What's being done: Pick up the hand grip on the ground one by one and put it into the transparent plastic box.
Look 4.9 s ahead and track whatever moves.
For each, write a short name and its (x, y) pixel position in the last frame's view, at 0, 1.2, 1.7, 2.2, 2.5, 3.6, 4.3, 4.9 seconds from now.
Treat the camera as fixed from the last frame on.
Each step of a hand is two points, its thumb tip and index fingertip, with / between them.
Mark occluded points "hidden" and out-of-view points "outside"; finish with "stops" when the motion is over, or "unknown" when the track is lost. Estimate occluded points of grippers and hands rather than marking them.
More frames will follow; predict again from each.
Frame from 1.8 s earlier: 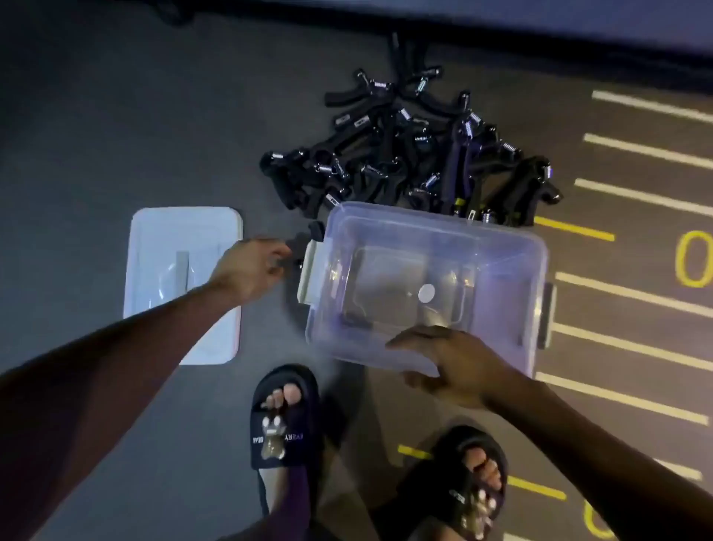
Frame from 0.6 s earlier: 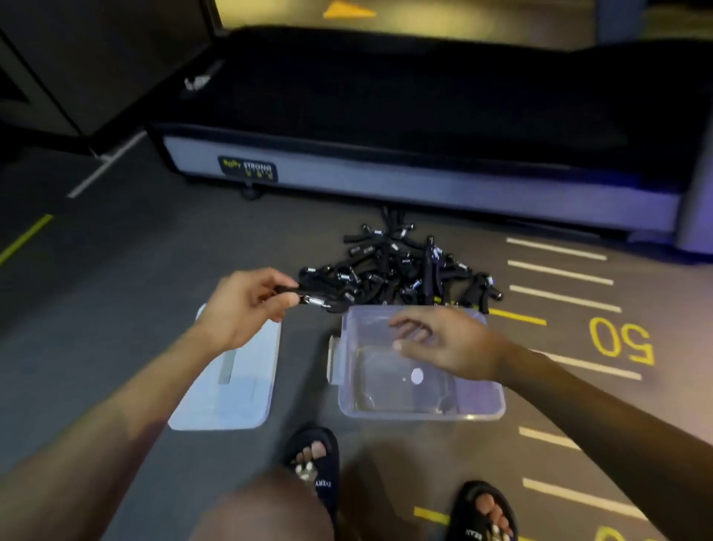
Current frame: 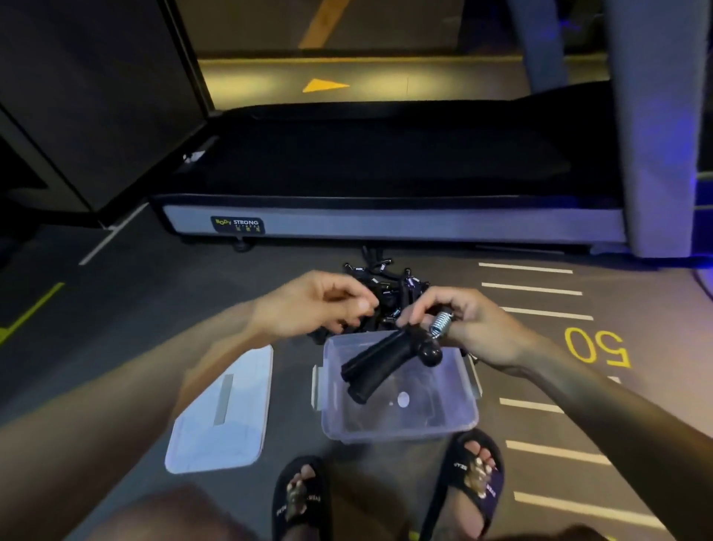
black hand grip: (396, 351) (362, 386) (382, 393) (369, 406) (360, 416) (346, 427) stops
black hand grip: (405, 296) (405, 296) (405, 296) (405, 296) (405, 296) (405, 296) (393, 284) (351, 327)
left hand: (367, 304)/(374, 310) (362, 356)/(362, 353) (361, 373)/(371, 364) (355, 355)/(364, 348) (334, 345)/(335, 333) (336, 336)/(343, 328) (335, 338)/(343, 328) (338, 338)/(342, 339)
right hand: (419, 324)/(412, 324) (374, 361)/(376, 370) (396, 389)/(391, 394) (385, 387)/(382, 387) (377, 401)/(375, 400) (400, 316)/(399, 315) (388, 293)/(389, 288) (364, 342)/(363, 334)

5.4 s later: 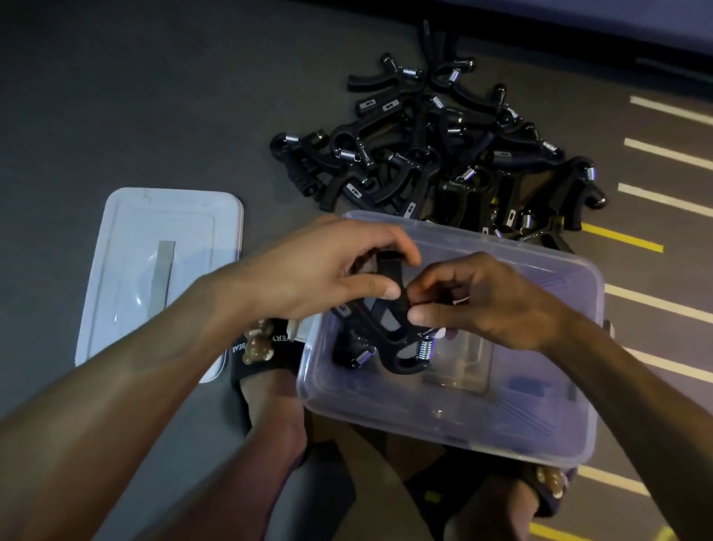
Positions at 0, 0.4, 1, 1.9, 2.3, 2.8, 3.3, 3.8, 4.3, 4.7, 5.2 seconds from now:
black hand grip: (390, 323) (381, 319) (364, 326) (357, 329) (357, 329) (357, 329) (357, 329) hidden hidden hidden hidden
black hand grip: (295, 159) (295, 159) (295, 159) (301, 160) (291, 115) (408, 255) (395, 338) (369, 336) (363, 340) (365, 334) (365, 334)
left hand: (404, 290)/(419, 264) (364, 215)/(371, 196) (354, 221)/(367, 212) (314, 205)/(319, 178) (284, 116)/(280, 94) (394, 199)/(398, 179) (356, 222)/(376, 214) (350, 225)/(371, 223) stops
right hand: (410, 317)/(407, 308) (392, 325)/(385, 319) (372, 332)/(385, 329) (383, 306)/(387, 313) (409, 265)/(402, 271) (444, 233)/(443, 218) (413, 315)/(415, 323) (383, 309)/(399, 331) (384, 311)/(398, 334) (389, 242)/(392, 263) (400, 227)/(393, 207)

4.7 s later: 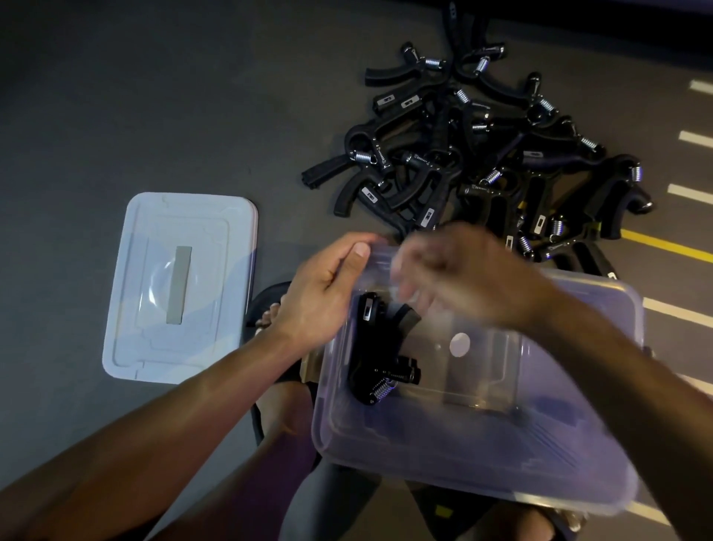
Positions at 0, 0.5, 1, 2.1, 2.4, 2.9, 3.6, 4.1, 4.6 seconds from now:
black hand grip: (435, 192) (433, 183) (421, 173) (399, 341) (380, 348) (381, 352) (378, 353) stops
left hand: (359, 244)/(381, 243) (360, 244)/(382, 243) (364, 235)/(365, 214) (358, 269)/(382, 242) stops
right hand: (399, 264)/(402, 288) (417, 235)/(410, 212) (463, 195)/(449, 188) (405, 304)/(401, 291) (375, 308)/(370, 302) (411, 323)/(425, 303) (392, 330)/(415, 295) (475, 242)/(457, 223) (472, 189)/(468, 196)

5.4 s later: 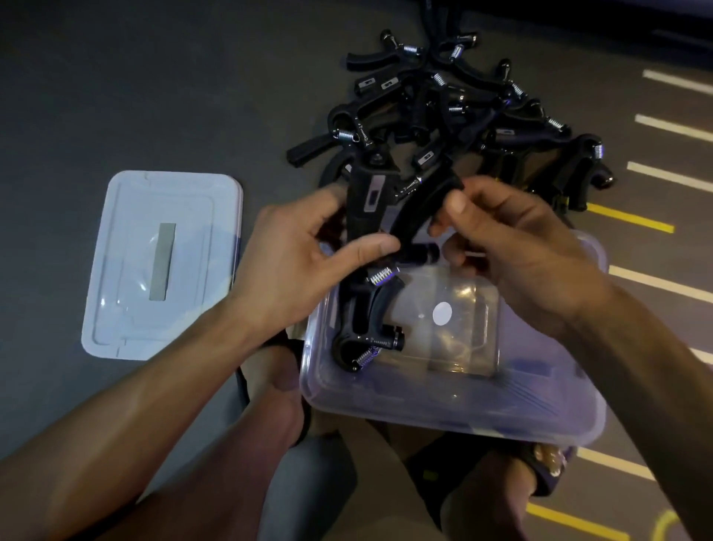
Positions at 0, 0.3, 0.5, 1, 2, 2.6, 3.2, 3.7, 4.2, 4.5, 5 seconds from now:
black hand grip: (388, 229) (393, 287) (374, 313) (365, 320) (361, 315) (361, 315) (361, 315) (361, 315) hidden hidden hidden
black hand grip: (459, 199) (459, 199) (459, 199) (459, 199) (449, 190) (421, 192) (412, 149) (393, 303) (355, 313) (362, 315) (359, 319)
left hand: (395, 236)/(382, 205) (360, 204)/(357, 189) (352, 224)/(354, 196) (345, 225)/(355, 196) (348, 223)/(355, 199) (347, 224)/(356, 199) (347, 224)/(357, 200) (334, 215)/(351, 194) stops
right hand: (458, 197)/(441, 217) (436, 250)/(427, 259) (409, 287)/(403, 300) (378, 301)/(395, 323) (439, 217)/(427, 214) (410, 208)/(400, 167) (422, 135)/(424, 114) (380, 302)/(379, 286) (355, 316)/(332, 296) (385, 294)/(380, 264) (366, 296)/(363, 234)

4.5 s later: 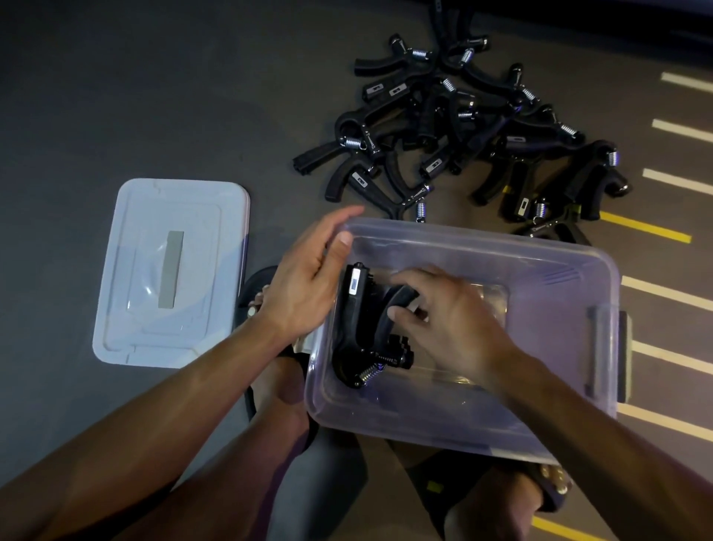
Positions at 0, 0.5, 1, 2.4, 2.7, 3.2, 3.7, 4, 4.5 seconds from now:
black hand grip: (385, 192) (385, 192) (385, 192) (434, 219) (367, 342) (364, 338) stops
left hand: (344, 233)/(359, 208) (345, 232)/(360, 207) (346, 233)/(361, 213) (344, 230)/(358, 211) (341, 231)/(358, 208) (355, 239)/(360, 208) (361, 253)/(361, 210) (362, 245)/(364, 213) (357, 240)/(362, 212)
right hand: (390, 310)/(386, 279) (372, 312)/(369, 249) (407, 175)/(393, 174) (414, 234)/(426, 216) (340, 345)/(381, 342) (397, 287)/(405, 276) (403, 278)/(418, 293) (462, 181)/(450, 177) (459, 164)/(469, 140)

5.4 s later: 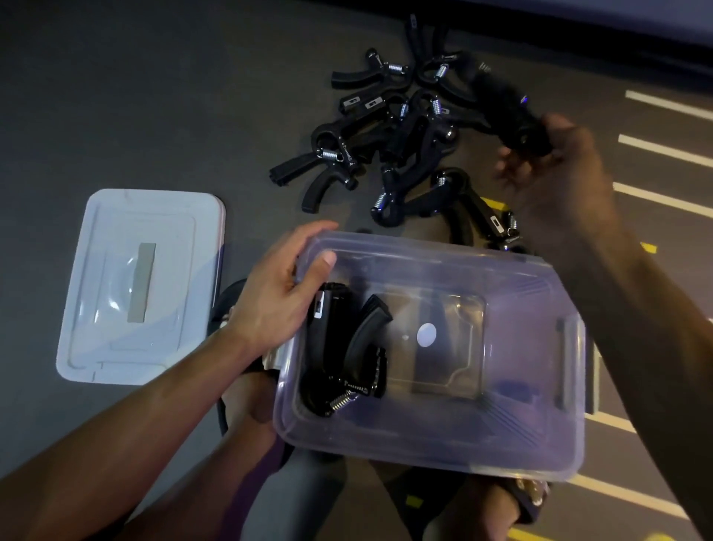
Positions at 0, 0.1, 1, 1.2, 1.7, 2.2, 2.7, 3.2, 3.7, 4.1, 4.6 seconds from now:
black hand grip: (505, 106) (506, 86) (393, 258) (387, 261) (391, 300) (360, 367) (404, 366) (411, 350) stops
left hand: (329, 253)/(334, 225) (329, 253)/(334, 225) (327, 255)/(336, 227) (315, 243)/(337, 237) (354, 337)/(372, 291) (298, 250)/(307, 242) (326, 279)/(312, 234) (317, 275)/(311, 229) (317, 273)/(312, 227) (322, 265)/(318, 229) (323, 253)/(329, 227)
right hand: (544, 132)/(535, 121) (544, 126)/(538, 107) (468, 224)/(452, 233) (476, 259)/(450, 230) (467, 274)/(455, 233) (399, 329)/(404, 323) (441, 319)/(432, 307) (431, 316)/(427, 313) (426, 330)/(425, 303) (429, 320)/(422, 317) (457, 245)/(455, 237)

